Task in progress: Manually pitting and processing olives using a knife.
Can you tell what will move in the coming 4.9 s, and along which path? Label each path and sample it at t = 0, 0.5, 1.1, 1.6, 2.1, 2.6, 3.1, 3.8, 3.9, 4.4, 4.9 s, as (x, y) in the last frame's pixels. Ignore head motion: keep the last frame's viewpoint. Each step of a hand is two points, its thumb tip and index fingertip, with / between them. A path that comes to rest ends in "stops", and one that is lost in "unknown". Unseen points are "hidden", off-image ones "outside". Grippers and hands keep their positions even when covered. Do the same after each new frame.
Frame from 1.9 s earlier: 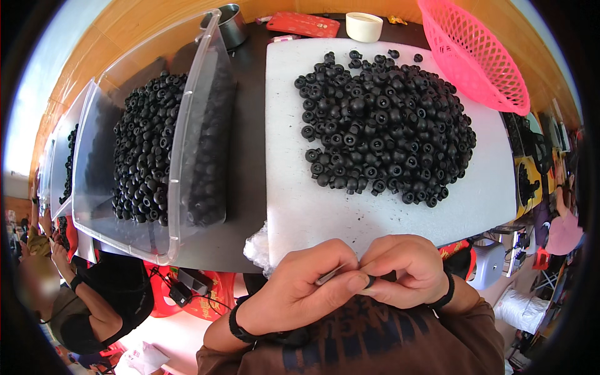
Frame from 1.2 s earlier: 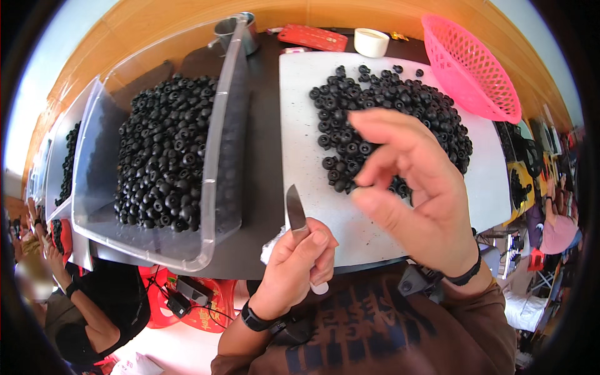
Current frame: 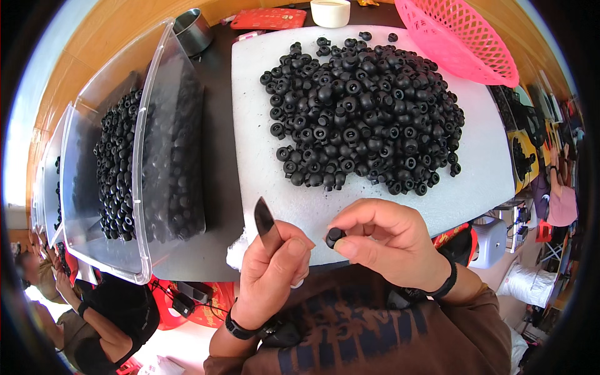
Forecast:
small knife with pink handle: (275, 244) (289, 269) (290, 271) (311, 282) (325, 279) (297, 270) (329, 295) (317, 271) (314, 274) (289, 296) (293, 275)
black olive-like piece: (335, 237) (334, 252) (344, 265) (352, 259) (358, 260) (372, 289) (364, 275) (346, 325) (350, 295) (343, 289) hidden
left hand: (295, 244)/(306, 245) (320, 263)/(319, 261) (322, 261)/(325, 264) (329, 266)/(321, 254) (336, 266)/(331, 247) (306, 251)/(315, 240) (343, 282)/(337, 261) (325, 265)/(328, 251) (317, 264)/(323, 251) (324, 292)/(326, 292) (282, 241)/(298, 254)
right hand: (344, 249)/(336, 232) (347, 262)/(333, 241) (349, 278)/(343, 255) (361, 273)/(352, 248) (366, 277)/(362, 253) (367, 308)/(363, 292) (366, 289)/(367, 264) (343, 336)/(345, 322) (345, 312)/(348, 298) (340, 303)/(339, 291) (160, 256)/(103, 214)

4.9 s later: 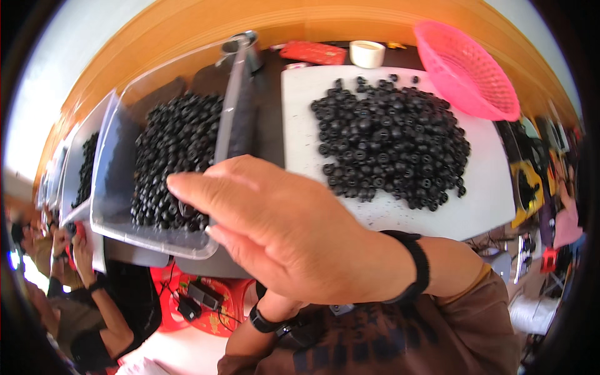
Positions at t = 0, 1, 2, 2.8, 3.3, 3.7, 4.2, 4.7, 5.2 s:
small knife with pink handle: (331, 265) (340, 233) (365, 255) (384, 272) (383, 271) (382, 269) (361, 263) (363, 287) (370, 288)
black olive-like piece: (461, 191) (456, 196) (407, 248) (410, 251) (423, 267) (415, 261) (399, 264) (384, 266) (391, 269)
left hand: (320, 237)/(332, 251) (350, 232)/(351, 241) (389, 251)/(387, 257) (388, 261)/(386, 253) (361, 252)/(361, 242) (406, 260)/(399, 263) (383, 260)/(386, 271) (370, 281)/(369, 261) (380, 281)/(377, 261)
right hand: (234, 230)/(193, 184) (455, 205)/(461, 194) (411, 260)/(405, 243) (413, 272)/(416, 250) (417, 282)/(425, 266) (409, 278)/(420, 261) (395, 280)/(404, 263) (388, 280)/(389, 264) (394, 282)/(397, 270)

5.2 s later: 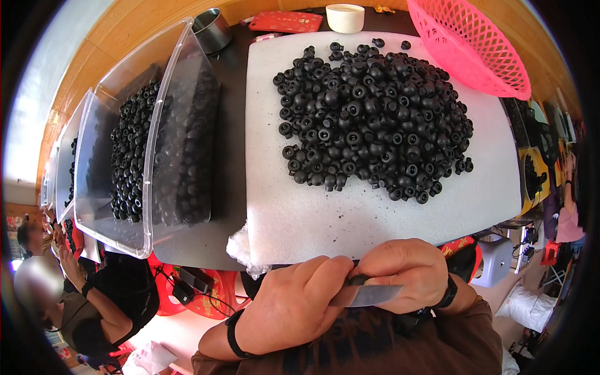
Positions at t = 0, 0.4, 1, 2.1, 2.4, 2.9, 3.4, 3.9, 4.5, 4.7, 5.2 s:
small knife with pink handle: (334, 296) (309, 262) (309, 291) (223, 270) (226, 248) (309, 211) (304, 208) stops
black olive-like piece: (358, 280) (371, 298) (356, 296) hidden hidden hidden hidden hidden hidden hidden hidden
left hand: (349, 287)/(346, 265) (313, 265)/(322, 247) (333, 288)/(336, 284) (191, 244)/(214, 243) (215, 238)/(232, 233) (300, 219)/(306, 200) (230, 291)/(234, 290) (255, 321)/(260, 317) (267, 327)/(271, 315) (266, 316)/(268, 302) (262, 303)/(258, 289)
right hand: (364, 293)/(366, 282) (371, 305)/(375, 296) (351, 309)/(357, 294) (119, 197)/(118, 170) (257, 269)/(240, 232) (388, 274)/(381, 263) (394, 290)/(385, 280) unknown

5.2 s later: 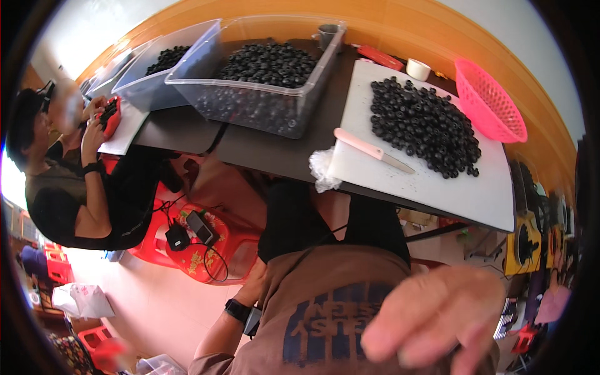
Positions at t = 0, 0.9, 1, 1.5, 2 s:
left hand: (272, 264)/(272, 250) (278, 265)/(279, 259) (273, 271)/(273, 265) (266, 266)/(267, 267) (254, 270)/(259, 262)
right hand: (450, 367)/(401, 352) (362, 235)/(358, 235) (360, 231)/(355, 231) (360, 224)/(356, 227) (357, 220)/(352, 223)

